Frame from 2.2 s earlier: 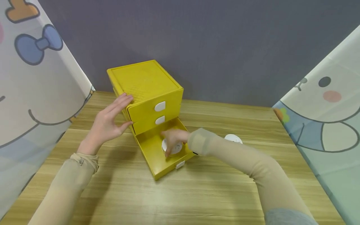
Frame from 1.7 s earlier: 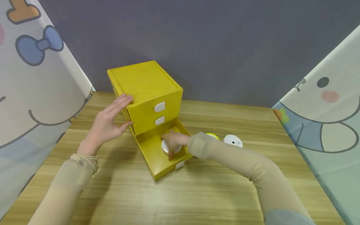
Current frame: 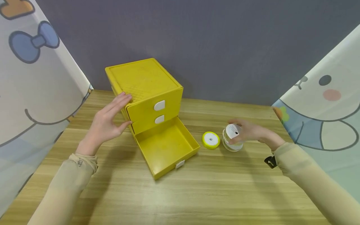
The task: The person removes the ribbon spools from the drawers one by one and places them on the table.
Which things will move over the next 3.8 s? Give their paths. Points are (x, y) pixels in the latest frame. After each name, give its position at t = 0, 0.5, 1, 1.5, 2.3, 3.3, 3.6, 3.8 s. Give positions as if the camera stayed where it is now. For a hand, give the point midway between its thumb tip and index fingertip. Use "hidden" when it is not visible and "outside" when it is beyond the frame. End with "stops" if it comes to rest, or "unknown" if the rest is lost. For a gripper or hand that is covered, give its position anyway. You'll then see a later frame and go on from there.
white ribbon spool: (232, 133) (251, 137) (256, 141) stops
right hand: (231, 134) (250, 136) (258, 141) (258, 143) (245, 139) (183, 168) (179, 171) (176, 173)

